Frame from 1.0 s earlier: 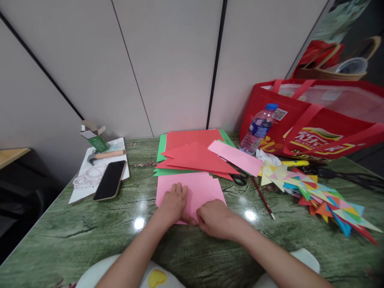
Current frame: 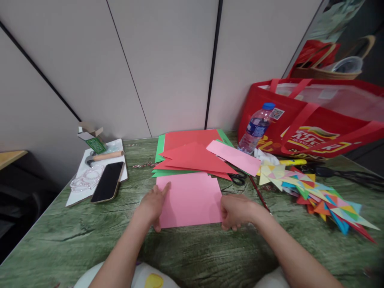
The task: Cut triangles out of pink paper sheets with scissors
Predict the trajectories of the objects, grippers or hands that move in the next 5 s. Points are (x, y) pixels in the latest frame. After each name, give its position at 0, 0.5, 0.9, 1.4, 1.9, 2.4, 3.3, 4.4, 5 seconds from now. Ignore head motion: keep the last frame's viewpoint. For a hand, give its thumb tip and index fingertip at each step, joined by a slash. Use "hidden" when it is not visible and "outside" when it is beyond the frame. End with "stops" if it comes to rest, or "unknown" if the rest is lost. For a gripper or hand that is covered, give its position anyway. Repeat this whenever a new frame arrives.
creased red paper sheet: (195, 159) (195, 159) (194, 158) (193, 159) (192, 158) (182, 170) (187, 180) (195, 172) (195, 170)
left hand: (156, 233)/(169, 184) (169, 213)/(167, 179) (176, 180)/(170, 172) (177, 176)/(175, 174) (178, 174)/(176, 175) (150, 162)/(167, 164) (166, 178)/(168, 167) (157, 186)/(177, 168) (179, 185)/(177, 174)
right hand: (227, 227)/(231, 232) (230, 171)/(230, 167) (229, 176)/(225, 166) (221, 179)/(219, 166) (219, 179)/(219, 170) (214, 187)/(210, 189) (222, 190)/(209, 178) (220, 172)/(219, 172) (221, 171)/(220, 176)

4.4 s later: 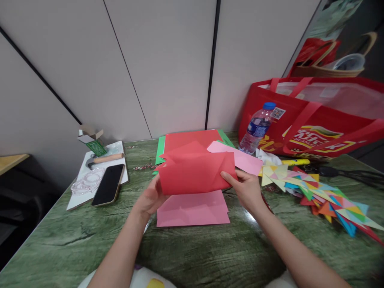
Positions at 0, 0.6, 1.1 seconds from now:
left hand: (158, 190)/(177, 170) (180, 188)/(178, 176) (177, 178)/(172, 167)

